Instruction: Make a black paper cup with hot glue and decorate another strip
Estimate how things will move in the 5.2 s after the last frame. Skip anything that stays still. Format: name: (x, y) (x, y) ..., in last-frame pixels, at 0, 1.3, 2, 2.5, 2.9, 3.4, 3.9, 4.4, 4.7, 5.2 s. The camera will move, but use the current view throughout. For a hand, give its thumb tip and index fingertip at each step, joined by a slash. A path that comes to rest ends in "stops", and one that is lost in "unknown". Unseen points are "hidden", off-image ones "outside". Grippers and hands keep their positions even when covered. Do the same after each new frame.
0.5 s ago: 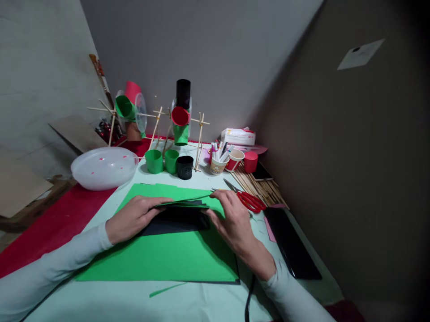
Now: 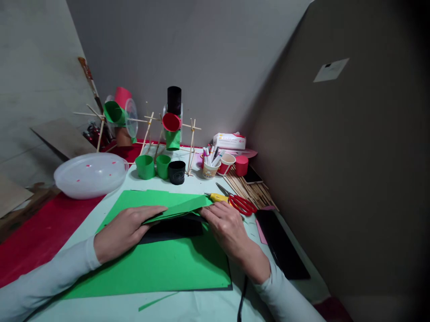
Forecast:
long black paper strip: (172, 230) (172, 230) hidden hidden hidden hidden hidden hidden (313, 275) (209, 197)
wide green paper strip: hidden hidden (198, 226) (195, 222) (194, 216) (197, 217) (196, 220) (219, 217) (278, 249) (203, 214)
green paper offcut: (178, 209) (175, 206) (178, 218) (176, 216) (176, 216) (179, 215) (180, 213) (182, 215) (182, 234) (182, 234)
small black paper square: hidden hidden hidden hidden hidden hidden hidden hidden (137, 214) (146, 221)
left hand: (149, 221)/(167, 209) (142, 222)/(167, 210) (160, 248)/(172, 209) (170, 243)/(176, 210) (168, 231)/(176, 209) (166, 227)/(174, 209) (164, 224)/(175, 212) (161, 228)/(176, 215) (164, 238)/(179, 215) (150, 206)/(154, 199)
right hand: (204, 212)/(200, 217) (227, 206)/(213, 203) (218, 213)/(203, 213) (215, 216)/(200, 205) (222, 212)/(210, 202) (226, 209)/(219, 211) (233, 215)/(217, 225) (254, 204)/(245, 205) (272, 190)/(266, 194) (238, 192)/(238, 195)

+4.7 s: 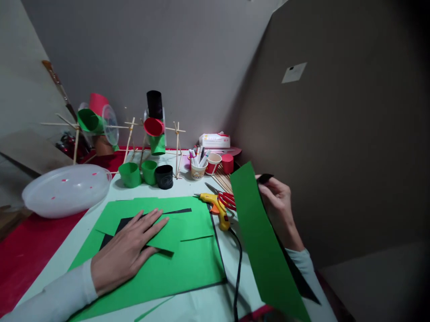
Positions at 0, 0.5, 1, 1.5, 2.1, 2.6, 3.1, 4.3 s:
long black paper strip: (290, 255) (198, 197) (174, 206) (168, 215) (202, 177) (161, 231) (171, 223) (171, 223)
wide green paper strip: (262, 237) (193, 215) (164, 226) (141, 235) (135, 198) (90, 179) (157, 244) (168, 249)
small black paper square: (124, 225) (134, 231) (104, 250) stops
left hand: (155, 245)/(169, 220) (137, 215)/(142, 207) (128, 206)/(147, 199) (143, 215)/(136, 221) (109, 192)/(111, 192) (66, 177)/(73, 175) (136, 222)/(134, 227) (146, 233)/(137, 241)
right hand: (253, 184)/(249, 188) (224, 190)/(225, 192) (202, 201)/(206, 200) (195, 207)/(201, 205) (228, 186)/(236, 190) (201, 220)/(189, 230) (192, 237)/(187, 201) (189, 245)/(189, 231)

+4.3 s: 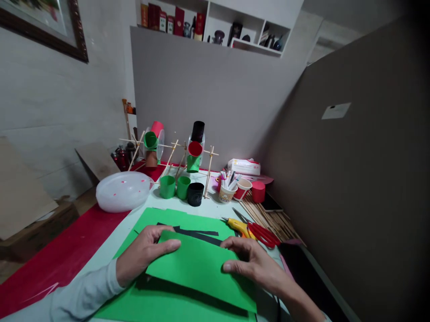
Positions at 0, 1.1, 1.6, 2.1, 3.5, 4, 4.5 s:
wide green paper strip: (200, 267) (194, 268) (241, 212) outside hidden hidden hidden
left hand: (184, 242)/(172, 249) (177, 240)/(164, 242) (178, 270)/(190, 236) (176, 253)/(189, 244) (184, 278)/(195, 274) (175, 278)/(194, 267) (171, 270)/(183, 229)
right hand: (221, 269)/(219, 254) (223, 274)/(223, 260) (248, 222)/(249, 213) outside/(193, 312) unknown

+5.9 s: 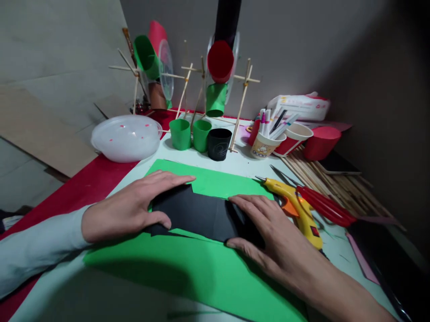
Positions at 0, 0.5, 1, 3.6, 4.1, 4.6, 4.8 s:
long black paper strip: (205, 216) (210, 218) (251, 193) (227, 207) (223, 211) stops
small black paper square: (148, 213) (148, 213) (165, 193) (171, 179) stops
left hand: (179, 218)/(196, 179) (178, 201)/(190, 172) (168, 177)/(179, 168) unknown
right hand: (230, 238)/(229, 202) (246, 218)/(240, 197) (281, 191)/(276, 184) (259, 203)/(277, 159) (266, 206)/(279, 161) (267, 209)/(272, 170) (265, 206)/(268, 173)

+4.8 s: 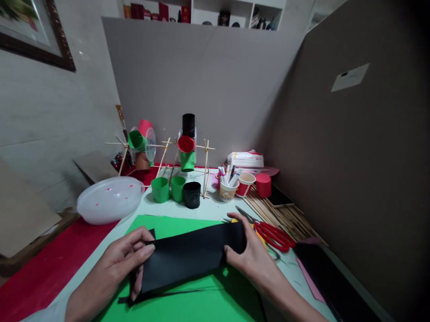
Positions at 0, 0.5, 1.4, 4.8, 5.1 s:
long black paper strip: (190, 255) (193, 254) (193, 254) (189, 279) (189, 279)
small black paper square: (150, 234) (150, 234) (150, 234) hidden (135, 243)
white marker pen: hidden hidden hidden (241, 157) (240, 172)
right hand: (228, 246)/(229, 216) (227, 244)/(230, 220) (221, 246)/(232, 202) (250, 140)/(250, 137) (260, 147)/(256, 156)

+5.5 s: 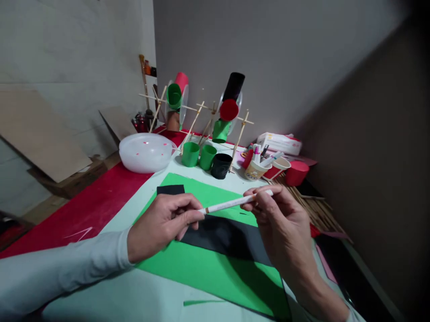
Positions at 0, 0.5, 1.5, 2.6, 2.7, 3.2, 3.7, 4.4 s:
long black paper strip: (225, 236) (225, 236) (225, 236) (225, 236) (224, 233) (225, 224) (220, 224) (219, 225)
white marker pen: (232, 203) (236, 207) (237, 209) (275, 191) (274, 202) (224, 229) (224, 243) (226, 244)
left hand: (206, 212)/(203, 219) (209, 216)/(201, 233) (207, 219)/(194, 236) (201, 264)/(203, 273) (203, 275)/(204, 280) (203, 273)/(202, 279) (198, 278)/(195, 277) (190, 284)/(195, 273)
right hand: (257, 192)/(255, 196) (245, 200)/(241, 205) (242, 202)/(238, 208) (279, 186)/(279, 190) (267, 192)/(272, 197) (213, 219)/(217, 225) (209, 230)/(214, 234) (209, 231)/(216, 237)

